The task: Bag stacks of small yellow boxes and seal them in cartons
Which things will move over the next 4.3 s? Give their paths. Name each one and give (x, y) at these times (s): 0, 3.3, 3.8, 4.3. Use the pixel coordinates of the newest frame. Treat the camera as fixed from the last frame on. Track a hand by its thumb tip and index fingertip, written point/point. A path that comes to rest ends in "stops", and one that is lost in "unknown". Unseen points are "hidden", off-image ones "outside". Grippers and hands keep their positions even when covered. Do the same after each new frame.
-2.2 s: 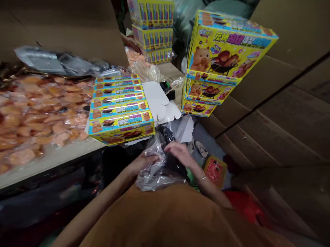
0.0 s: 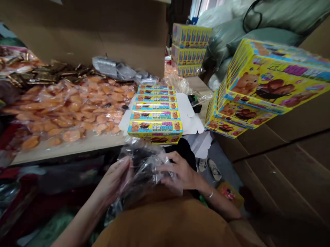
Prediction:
pack of small yellow boxes: (155, 115) (157, 139) (161, 127) (137, 43)
clear plastic bag: (144, 175) (157, 138) (164, 96) (135, 29)
left hand: (130, 160)/(130, 169) (134, 83)/(130, 93) outside/(57, 38) unknown
right hand: (167, 184)/(159, 171) (170, 87)/(171, 94) (217, 28)/(211, 57) outside/(204, 1)

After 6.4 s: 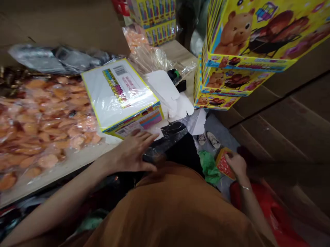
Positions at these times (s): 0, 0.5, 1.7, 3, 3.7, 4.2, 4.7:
pack of small yellow boxes: (122, 97) (121, 99) (113, 100) (106, 97) (104, 101) (106, 100) (100, 97)
clear plastic bag: (126, 104) (122, 108) (118, 107) (111, 101) (108, 105) (110, 104) (108, 101)
left hand: (157, 160)/(162, 136) (123, 172)/(132, 167) (129, 149)/(134, 147) (111, 129)/(115, 130) (106, 126)/(109, 128) (110, 123)/(110, 128) (137, 114)/(133, 121)

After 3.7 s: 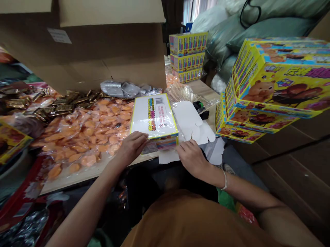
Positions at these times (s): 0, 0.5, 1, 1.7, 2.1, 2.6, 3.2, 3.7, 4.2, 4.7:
pack of small yellow boxes: (154, 121) (156, 121) (153, 118) (148, 117) (146, 118) (145, 120) (144, 118) (145, 120) (144, 121) (142, 121)
clear plastic bag: (154, 124) (156, 124) (154, 122) (148, 119) (147, 121) (145, 124) (145, 122) (144, 123) stops
left hand: (148, 140)/(149, 142) (152, 138)/(148, 142) (172, 134)/(167, 140) (169, 133)/(166, 138) (165, 141)/(166, 137) (122, 164)/(125, 162) (132, 139)/(130, 143) (118, 151)/(114, 156) (126, 157)/(121, 163) (129, 157)/(125, 165)
right hand: (177, 149)/(176, 152) (180, 135)/(179, 137) (181, 133)/(180, 131) (165, 117)/(167, 110) (163, 123)/(165, 125) (131, 144)/(137, 138) (132, 143)/(139, 143) (134, 140)/(142, 142) stops

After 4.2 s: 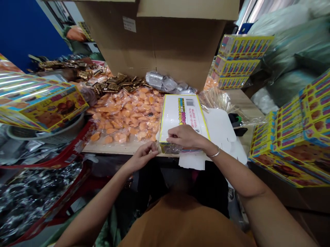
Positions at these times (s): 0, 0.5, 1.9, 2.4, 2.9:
pack of small yellow boxes: (184, 121) (182, 121) (185, 121) (183, 126) (214, 156)
clear plastic bag: (182, 125) (181, 124) (183, 124) (182, 128) (212, 157)
left hand: (157, 150)/(151, 154) (159, 151)/(153, 157) (165, 136)/(159, 133) (165, 135)/(165, 125) unknown
right hand: (168, 139)/(175, 141) (169, 138)/(176, 141) (169, 133)/(172, 129) unknown

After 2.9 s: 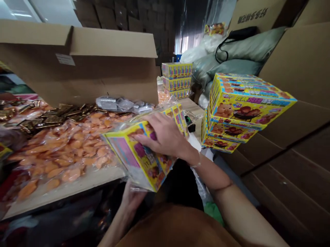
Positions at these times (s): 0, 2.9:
pack of small yellow boxes: (147, 148) (175, 50)
clear plastic bag: (146, 149) (174, 51)
right hand: (135, 135)/(142, 123) (169, 59)/(171, 47)

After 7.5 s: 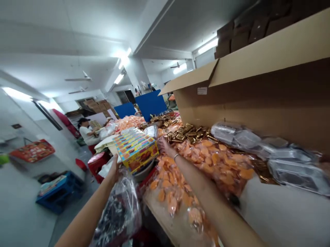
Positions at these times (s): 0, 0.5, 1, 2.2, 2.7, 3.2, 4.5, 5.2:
pack of small yellow boxes: (136, 148) (137, 164) outside hidden hidden hidden hidden hidden
clear plastic bag: (121, 206) outside outside hidden hidden hidden hidden hidden

